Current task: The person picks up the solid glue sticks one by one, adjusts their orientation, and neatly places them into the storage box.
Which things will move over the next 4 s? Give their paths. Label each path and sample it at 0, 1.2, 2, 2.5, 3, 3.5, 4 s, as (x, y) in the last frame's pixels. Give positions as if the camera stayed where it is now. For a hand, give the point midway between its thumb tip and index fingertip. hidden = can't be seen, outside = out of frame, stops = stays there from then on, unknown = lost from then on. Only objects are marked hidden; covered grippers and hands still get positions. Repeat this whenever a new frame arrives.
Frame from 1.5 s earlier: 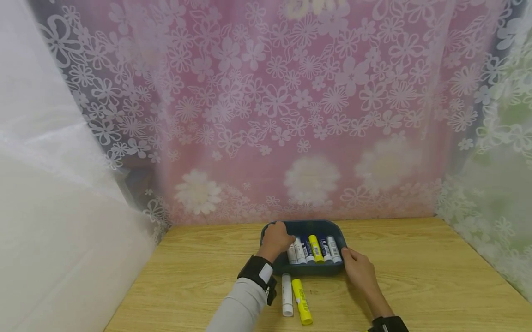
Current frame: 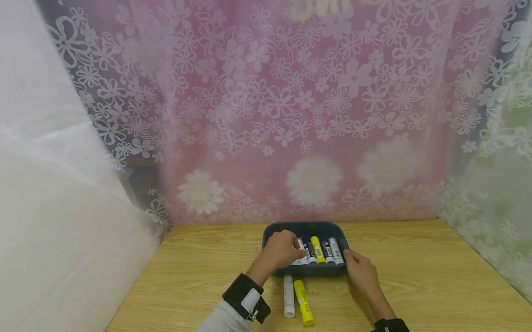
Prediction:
left hand: (305, 253) (294, 284) (290, 291) (289, 289) (287, 287) stops

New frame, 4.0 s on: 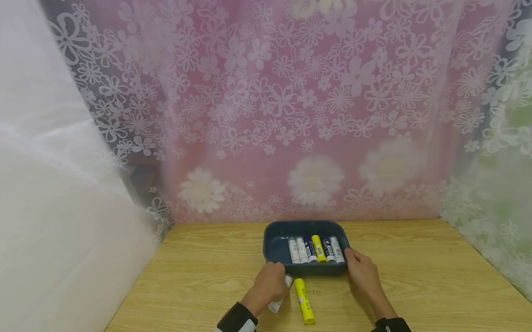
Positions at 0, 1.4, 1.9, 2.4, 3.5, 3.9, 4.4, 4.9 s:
white glue stick: (281, 294) (276, 293) (277, 287) (285, 274) (289, 242) stops
left hand: (286, 285) (282, 285) (283, 280) (291, 271) (293, 240) (296, 238) (291, 235) (293, 240)

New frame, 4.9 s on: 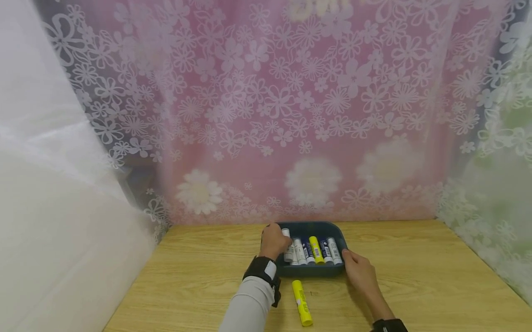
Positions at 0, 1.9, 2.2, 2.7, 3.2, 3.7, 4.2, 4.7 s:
white glue stick: (287, 244) (284, 251) stops

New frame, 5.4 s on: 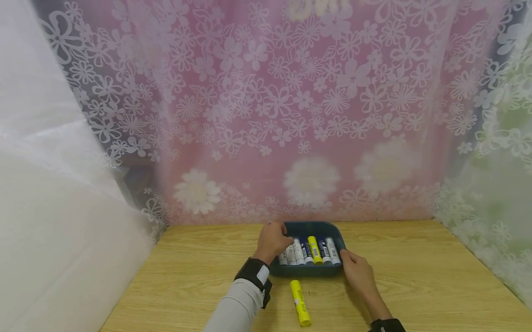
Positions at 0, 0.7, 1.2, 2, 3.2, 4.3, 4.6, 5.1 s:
yellow glue stick: (300, 302) (300, 302) (300, 302) (300, 302) (292, 303) (289, 298) stops
left hand: (292, 237) (305, 239) (308, 247) (305, 282) (304, 294) (294, 293) stops

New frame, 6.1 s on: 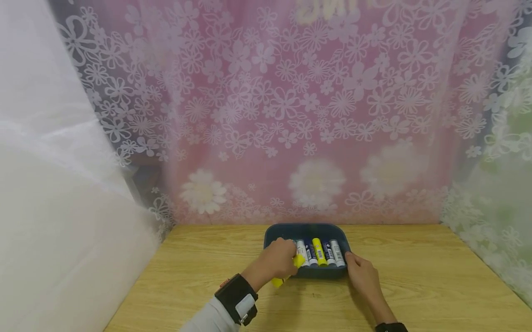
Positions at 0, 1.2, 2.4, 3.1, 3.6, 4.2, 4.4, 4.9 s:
yellow glue stick: (288, 271) (280, 246) (279, 254) (280, 254) hidden hidden hidden hidden
left hand: (297, 267) (287, 239) (284, 247) (282, 241) (285, 248) stops

